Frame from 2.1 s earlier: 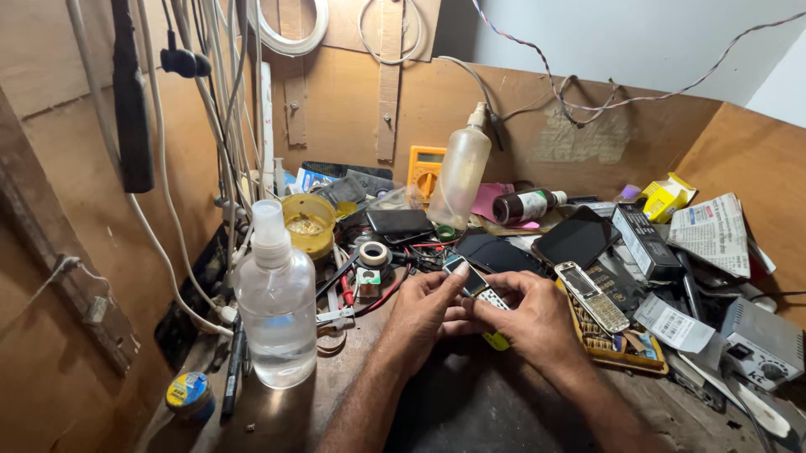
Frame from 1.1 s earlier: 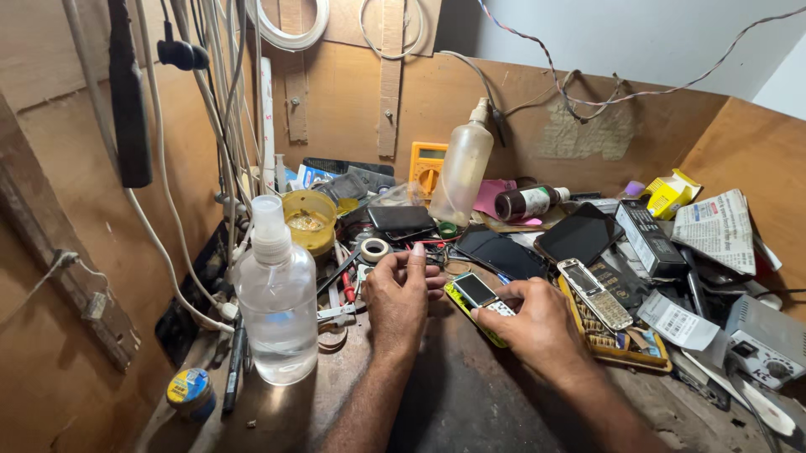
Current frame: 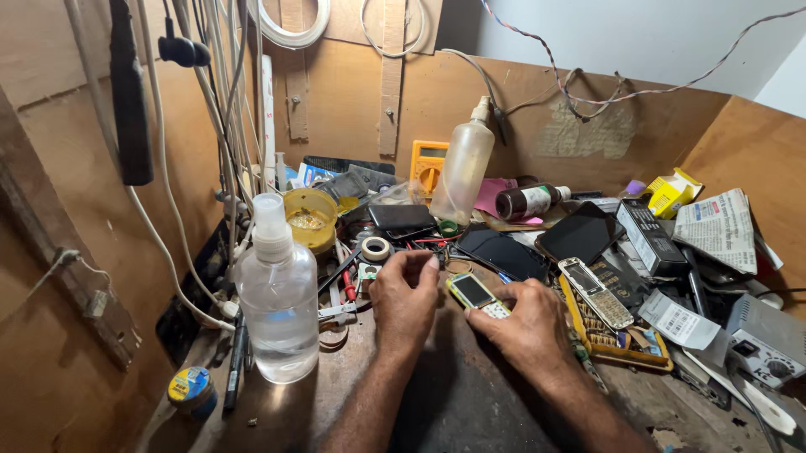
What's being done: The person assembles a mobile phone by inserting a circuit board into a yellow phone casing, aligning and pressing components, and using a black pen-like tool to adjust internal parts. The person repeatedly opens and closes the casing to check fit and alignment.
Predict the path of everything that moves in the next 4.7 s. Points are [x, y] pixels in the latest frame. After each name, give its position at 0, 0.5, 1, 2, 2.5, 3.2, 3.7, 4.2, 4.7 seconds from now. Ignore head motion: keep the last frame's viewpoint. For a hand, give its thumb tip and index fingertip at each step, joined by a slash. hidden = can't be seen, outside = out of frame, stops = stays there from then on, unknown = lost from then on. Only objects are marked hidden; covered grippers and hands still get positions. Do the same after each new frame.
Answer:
phone circuit board with screen and white keypad: [480, 298] [464, 292] [459, 301] [468, 303] [469, 303] [471, 300] [463, 302] [455, 294] [451, 289]
yellow phone casing: [474, 303] [462, 292] [460, 300] [468, 303] [470, 304] [471, 301] [463, 302] [456, 294] [452, 289]
left hand: [433, 258]/[428, 255] [448, 275]/[443, 266] [449, 278]/[445, 264] [454, 277]/[450, 267] [462, 281]/[458, 266] [465, 280]/[461, 260] [454, 275]/[450, 265] [443, 276]/[435, 256] [451, 282]/[437, 255]
right hand: [471, 316]/[495, 297] [454, 314]/[476, 278] [462, 286]/[461, 287] [465, 281]/[465, 281] [476, 285]/[471, 282] [478, 283]/[474, 272] [472, 289]/[470, 285] [481, 290]/[469, 283] [470, 299]/[466, 291]

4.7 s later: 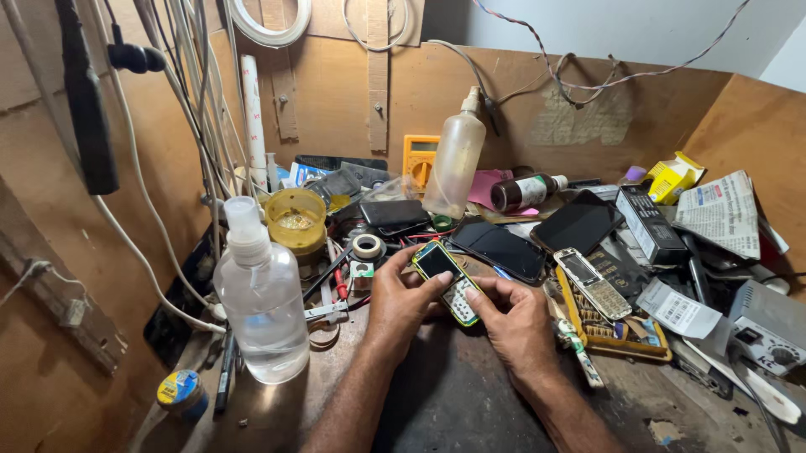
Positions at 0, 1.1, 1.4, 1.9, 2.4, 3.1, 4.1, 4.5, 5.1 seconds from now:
yellow phone casing: [448, 283] [447, 278] [452, 277] [453, 268] [442, 273] [461, 278] [449, 278] [439, 274] [440, 272]
left hand: [447, 276]/[434, 249] [453, 291]/[449, 265] [454, 285]/[444, 257] [444, 267]/[439, 247] [433, 271]/[439, 257] [449, 275]/[452, 264] [434, 258]/[432, 250] [443, 254]/[448, 254] [422, 255]/[428, 249]
right hand: [467, 293]/[464, 284] [470, 290]/[463, 291] [472, 289]/[472, 286] [460, 295]/[463, 275] [474, 280]/[473, 270] [477, 279]/[474, 279] [465, 294]/[465, 288] [455, 305]/[460, 285] [486, 284]/[473, 277]

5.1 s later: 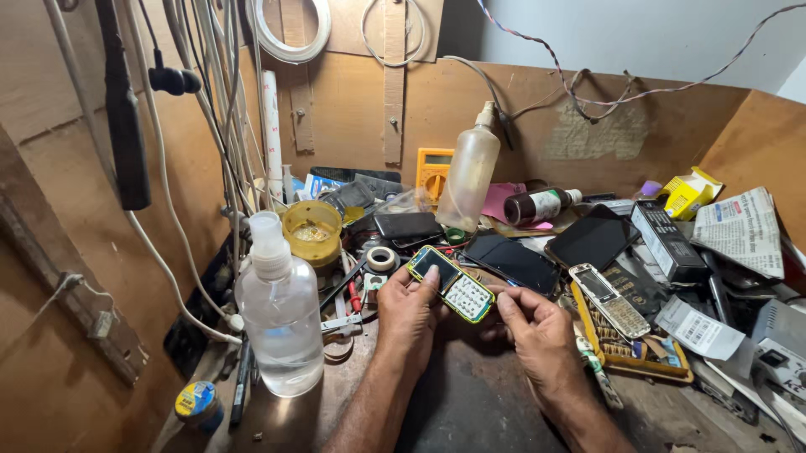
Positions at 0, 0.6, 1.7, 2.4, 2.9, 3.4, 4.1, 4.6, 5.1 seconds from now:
phone circuit board with screen and white keypad: [452, 283] [468, 295] [468, 328] [469, 329] [471, 330] [468, 333] [471, 329] stops
yellow phone casing: [452, 284] [468, 298] [467, 330] [467, 332] [470, 332] [468, 334] [470, 332] stops
left hand: [434, 267]/[440, 261] [454, 278]/[445, 276] [467, 309]/[464, 290] [470, 308]/[466, 289] stops
right hand: [498, 297]/[485, 290] [503, 291]/[495, 282] [481, 295]/[476, 288] [479, 295]/[478, 288] [480, 291]/[485, 288] [476, 293]/[483, 289] [492, 309]/[474, 287] [489, 305]/[475, 285] [482, 289]/[480, 281]

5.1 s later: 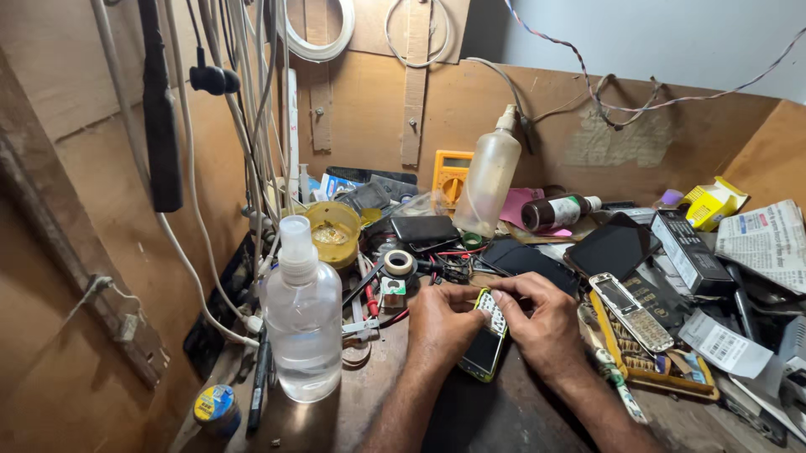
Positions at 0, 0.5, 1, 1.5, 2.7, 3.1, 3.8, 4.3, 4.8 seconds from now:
right hand: [496, 294]/[494, 286] [500, 301]/[501, 296] [499, 297]/[504, 292] [502, 297]/[508, 292] [498, 297]/[504, 291] [497, 294]/[505, 291] [511, 292]/[502, 294] stops

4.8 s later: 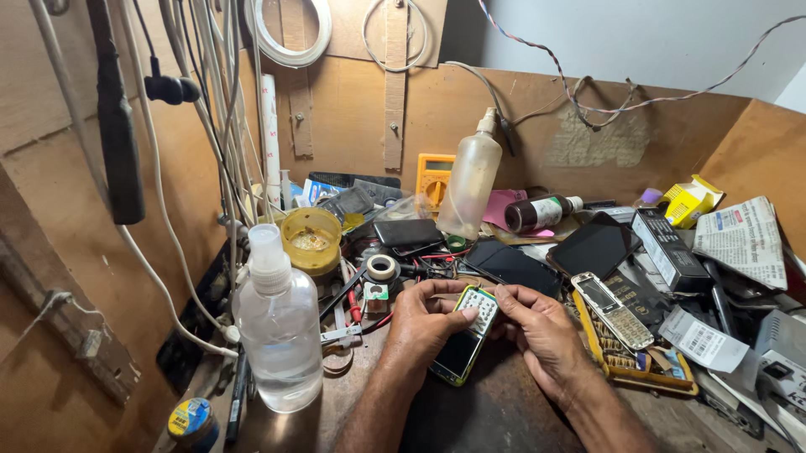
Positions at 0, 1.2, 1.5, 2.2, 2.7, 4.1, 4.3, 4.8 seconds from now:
phone circuit board with screen and white keypad: [465, 333] [455, 319] [460, 322] [454, 338] stops
yellow phone casing: [465, 335] [458, 326] [462, 329] [447, 358] stops
black pen-like tweezers: [343, 289] [343, 289] [343, 289] [343, 289] hidden [503, 285] [515, 296] [551, 285]
left hand: [475, 313]/[465, 290] [441, 289]/[439, 277] [481, 324]/[453, 290] [379, 263]/[369, 252] [356, 258]/[347, 252] [475, 242]/[470, 229] [501, 267]/[494, 260] [461, 278]/[436, 253]
right hand: [501, 291]/[485, 295] [572, 285]/[571, 284] [515, 307]/[516, 301] [493, 316]/[497, 313] [489, 315]/[492, 312] [496, 302]/[503, 284] [498, 301]/[503, 287] [524, 290]/[516, 307]

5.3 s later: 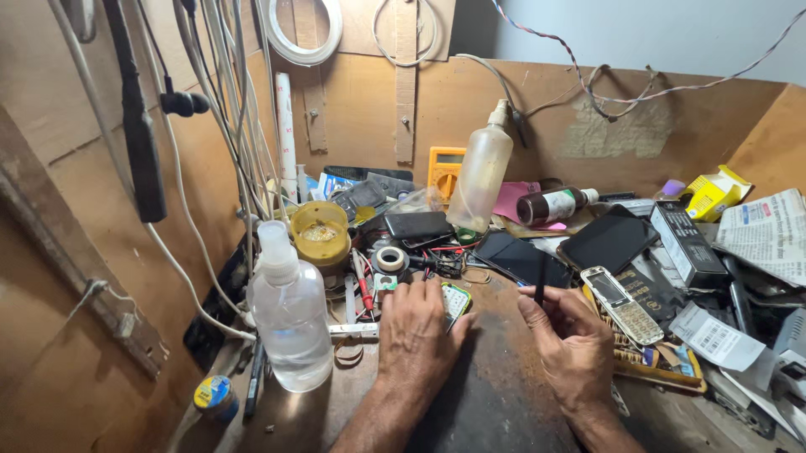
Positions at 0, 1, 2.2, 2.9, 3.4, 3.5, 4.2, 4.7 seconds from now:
black pen-like tweezers: [542, 283] [513, 292] [512, 296] [486, 327] [503, 305] [504, 300] [509, 298] [512, 298]
right hand: [523, 301]/[525, 291] [486, 293]/[485, 288] [483, 296]/[482, 291] [468, 323]/[468, 308] [474, 305]/[478, 295] [478, 300]/[478, 291] [482, 296]/[480, 292] [484, 295]/[482, 290]

